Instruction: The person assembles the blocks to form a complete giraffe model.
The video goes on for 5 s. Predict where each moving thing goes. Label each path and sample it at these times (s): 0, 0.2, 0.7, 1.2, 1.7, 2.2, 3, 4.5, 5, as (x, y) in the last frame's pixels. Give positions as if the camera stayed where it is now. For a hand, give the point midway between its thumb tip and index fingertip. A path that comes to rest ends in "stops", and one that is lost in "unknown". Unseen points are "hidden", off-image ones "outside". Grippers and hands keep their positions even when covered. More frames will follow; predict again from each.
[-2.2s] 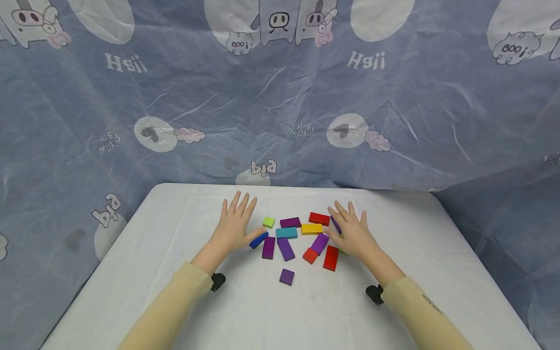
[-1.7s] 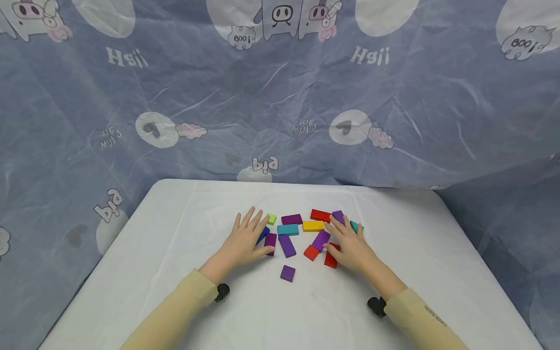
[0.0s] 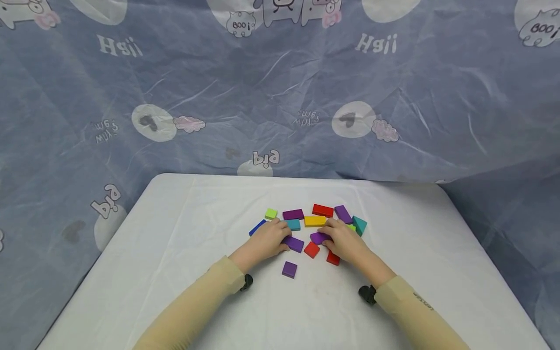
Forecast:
violet rectangular block: (294, 244) (294, 243) (296, 244) (295, 245) (296, 250) (298, 256) (299, 266) stops
bright purple rectangular block: (319, 237) (319, 239) (318, 244) (317, 246) (318, 249) (320, 256) (323, 265) stops
teal rectangular block: (292, 225) (292, 225) (292, 225) (292, 225) (292, 225) (292, 225) (292, 225) (296, 245) (297, 251)
purple square block: (290, 269) (290, 269) (290, 269) (290, 269) (290, 269) (290, 272) (291, 283) stops
red square block: (312, 250) (312, 250) (312, 250) (312, 250) (314, 261) (314, 268) (316, 280) stops
left hand: (297, 243) (298, 244) (301, 246) (302, 248) (302, 252) (303, 258) (304, 269) (301, 247) (301, 252)
right hand: (327, 238) (325, 241) (323, 247) (323, 248) (323, 250) (324, 257) (327, 269) stops

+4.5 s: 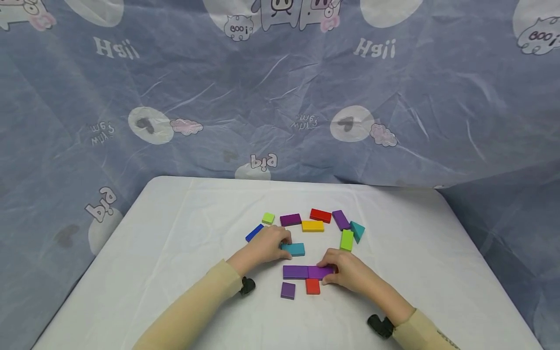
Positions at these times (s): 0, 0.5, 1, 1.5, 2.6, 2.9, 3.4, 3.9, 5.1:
teal rectangular block: (293, 250) (294, 256) (295, 260) stops
red rectangular block: (334, 271) (334, 271) (334, 271) (334, 271) (334, 271) (334, 271) (342, 270) (342, 261) (320, 258)
lime green rectangular block: (347, 240) (347, 240) (347, 240) (347, 240) (347, 240) (347, 240) (347, 240) (346, 235) (345, 228)
left hand: (298, 252) (298, 257) (300, 260) (303, 271) stops
right hand: (325, 275) (324, 274) (325, 274) (325, 274) (324, 274) (334, 256) (343, 274) (345, 265) (331, 259)

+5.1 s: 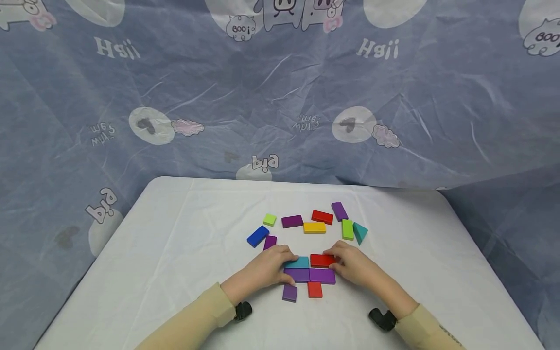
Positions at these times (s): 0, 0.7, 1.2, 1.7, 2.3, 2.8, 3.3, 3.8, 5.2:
dark plum rectangular block: (270, 242) (270, 242) (270, 242) (270, 242) (270, 242) (269, 248) (271, 261) (273, 281) (292, 307)
purple square block: (290, 294) (290, 294) (290, 294) (290, 294) (290, 294) (290, 294) (290, 294) (290, 294) (305, 297)
left hand: (304, 272) (304, 272) (304, 272) (303, 273) (293, 249) (278, 249) (280, 262) (280, 283) (298, 312)
right hand: (333, 261) (329, 272) stops

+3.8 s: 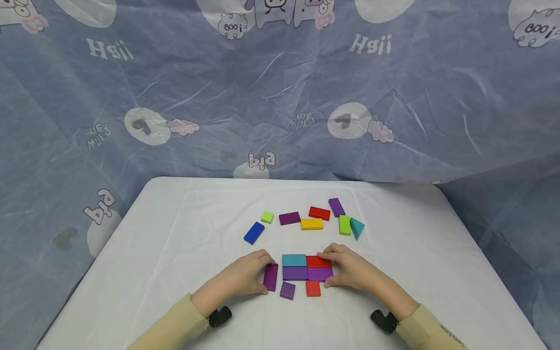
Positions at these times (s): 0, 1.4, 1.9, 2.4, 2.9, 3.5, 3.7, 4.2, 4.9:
dark plum rectangular block: (270, 277) (289, 302) (290, 296) stops
purple square block: (287, 291) (302, 293) (302, 293) (302, 293) (304, 294) (298, 305) (293, 314) (286, 323) (290, 317)
left hand: (278, 279) (296, 307) (296, 300) (300, 298) (315, 297) (311, 308) (306, 320) (299, 329) (299, 322)

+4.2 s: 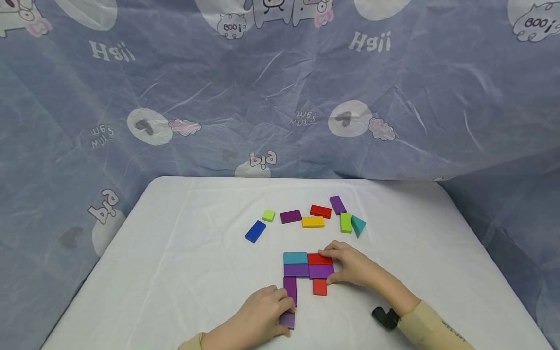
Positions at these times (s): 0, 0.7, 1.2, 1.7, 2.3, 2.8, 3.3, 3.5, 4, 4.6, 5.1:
yellow rectangular block: (313, 222) (313, 222) (313, 222) (313, 222) (313, 222) (313, 222) (313, 222) (312, 222) (313, 226) (338, 248) (353, 294)
left hand: (299, 326) (300, 319) (295, 287) (297, 267) (300, 270) unknown
right hand: (327, 268) (327, 268) (327, 268) (327, 268) (327, 268) (327, 266) (329, 228) (325, 223) (320, 227) (346, 252) (359, 299)

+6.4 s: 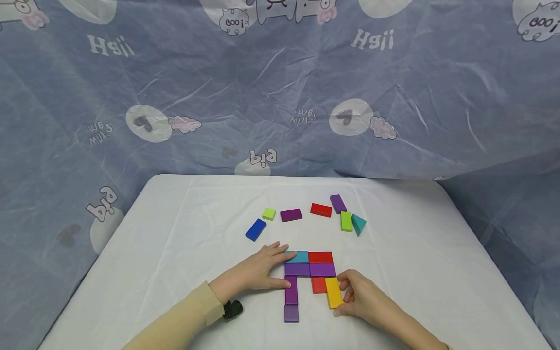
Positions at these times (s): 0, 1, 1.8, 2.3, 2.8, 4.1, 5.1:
red square block: (318, 285) (318, 285) (317, 287) (316, 290) (330, 305) (336, 314) (336, 315)
right hand: (342, 298) (334, 286) (324, 291) (323, 293) (336, 308) (343, 317) (356, 233)

